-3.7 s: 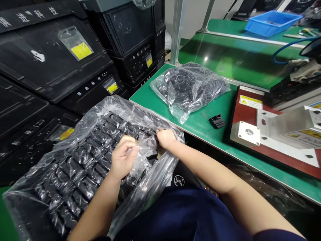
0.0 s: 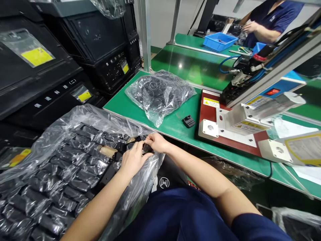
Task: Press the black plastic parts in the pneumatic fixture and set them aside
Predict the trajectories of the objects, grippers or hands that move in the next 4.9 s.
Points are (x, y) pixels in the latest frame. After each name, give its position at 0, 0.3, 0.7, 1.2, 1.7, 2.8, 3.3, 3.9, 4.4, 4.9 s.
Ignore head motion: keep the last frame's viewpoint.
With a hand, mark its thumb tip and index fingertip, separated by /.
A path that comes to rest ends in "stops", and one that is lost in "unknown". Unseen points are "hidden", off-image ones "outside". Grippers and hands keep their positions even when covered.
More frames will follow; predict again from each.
clear plastic wrapping film: (137, 169) (146, 163) (146, 154) (146, 148) (137, 155) (103, 160) (95, 158) (96, 156) (93, 159) (99, 160)
left hand: (149, 150)/(144, 147) (147, 151)/(146, 151) (142, 143)/(143, 145) (142, 137)/(143, 142) (134, 136)/(135, 141) (119, 148)/(110, 144) (105, 141)/(100, 137) (103, 137)/(98, 141) (90, 143)/(88, 148) unknown
right hand: (145, 142)/(147, 145) (146, 143)/(148, 146) (148, 138)/(146, 138) (151, 144)/(150, 140) (142, 138)/(142, 140) (167, 152)/(167, 155) (170, 156)/(170, 160) (172, 160)/(172, 164) stops

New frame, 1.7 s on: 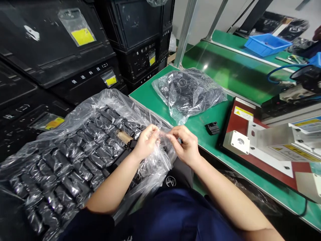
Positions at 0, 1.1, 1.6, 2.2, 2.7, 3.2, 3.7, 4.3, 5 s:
clear plastic wrapping film: (160, 151) (119, 145) (112, 142) (113, 140) (113, 143) (117, 145) (120, 147) (113, 150) (180, 173)
left hand: (159, 131)/(158, 136) (135, 138)/(127, 132) (124, 128)/(119, 123) (122, 124)/(117, 127) (114, 127)/(111, 132) unknown
right hand: (169, 136)/(167, 137) (185, 156)/(183, 158) (186, 160)/(185, 163) (187, 164)/(185, 167) (187, 165)/(184, 169) (186, 166)/(183, 169) (185, 168)/(183, 171) (187, 170)/(185, 173) (207, 174)/(194, 168)

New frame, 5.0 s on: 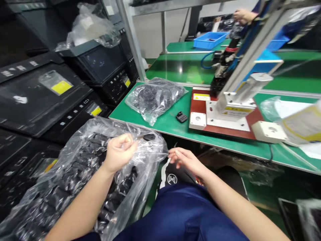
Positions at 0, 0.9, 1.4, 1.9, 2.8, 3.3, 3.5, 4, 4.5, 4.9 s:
clear plastic wrapping film: (143, 155) (263, 189) (264, 203) (249, 192) (247, 182) (246, 177) (243, 174) (250, 182) (240, 184) (237, 183)
left hand: (137, 142)/(122, 150) (264, 179)/(250, 172) (273, 193)/(253, 192) unknown
right hand: (175, 152)/(170, 153) (305, 197)/(294, 197) (284, 190)/(279, 192) (251, 203)/(255, 189) (260, 196)/(257, 186) (247, 182)/(253, 188) (242, 180)/(250, 187) (252, 195)/(261, 199) (235, 209)/(247, 211) (233, 204)/(245, 211)

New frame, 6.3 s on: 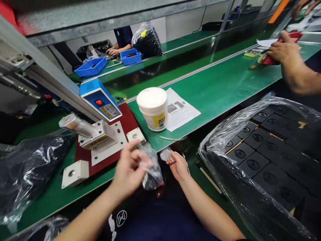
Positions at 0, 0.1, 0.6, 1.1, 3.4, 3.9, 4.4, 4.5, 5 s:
clear plastic wrapping film: (165, 155) (162, 157) (159, 181) (152, 181) hidden hidden hidden hidden hidden
small crumpled clear plastic bag: (151, 169) (159, 181) (150, 190) (151, 182) hidden hidden hidden hidden hidden
ribbed black plastic plate: hidden hidden hidden hidden hidden (33, 231) (12, 155) (18, 128) (46, 120)
left hand: (151, 155)/(142, 136) (158, 174)/(149, 152) (159, 186)/(157, 174) (156, 184)/(156, 175) unknown
right hand: (172, 151)/(176, 160) (167, 156)/(171, 164) (158, 192)/(168, 198) (154, 198)/(159, 198) (145, 184)/(149, 184) outside/(89, 192) (65, 152)/(74, 125) (60, 129)/(70, 106) (71, 117)/(79, 101)

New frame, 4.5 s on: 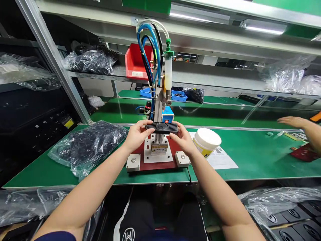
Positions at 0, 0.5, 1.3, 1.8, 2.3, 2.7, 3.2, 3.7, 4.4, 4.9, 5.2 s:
left hand: (155, 130)/(152, 123) (154, 124)/(153, 121) (156, 131)/(154, 124) (156, 132)/(155, 126) (153, 132)/(154, 124) (152, 131)/(150, 121) (130, 162)/(130, 157) (134, 170)/(135, 160) (136, 171)/(133, 159) (136, 178)/(137, 170) (136, 177)/(137, 171)
right hand: (169, 134)/(171, 123) (168, 129)/(168, 120) (168, 129)/(165, 121) (168, 131)/(166, 123) (168, 135)/(167, 123) (168, 135)/(170, 122) (190, 156)/(187, 153) (185, 164)/(184, 156) (184, 168)/(185, 161) (189, 175)/(188, 172) (189, 177)/(187, 174)

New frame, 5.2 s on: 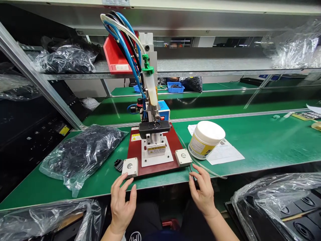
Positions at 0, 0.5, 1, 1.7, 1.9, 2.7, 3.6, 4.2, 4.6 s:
clear bag of black rings: (81, 155) (81, 155) (81, 155) (81, 155) (82, 150) (71, 157) (67, 159) (73, 158) (72, 158)
left hand: (133, 186)/(133, 179) (131, 185)/(131, 180) (129, 178)/(126, 171) (121, 167)/(118, 155) (72, 167)/(63, 167) (48, 184)/(59, 186) (58, 189)/(55, 196) (66, 179)/(69, 176) (66, 177)/(63, 181)
right hand: (192, 177)/(190, 175) (184, 168)/(184, 160) (184, 167)/(184, 159) (184, 170)/(184, 163) (182, 173)/(181, 167) (54, 187)/(60, 182) (67, 166)/(65, 165) (62, 163)/(64, 160) (73, 183)/(78, 180)

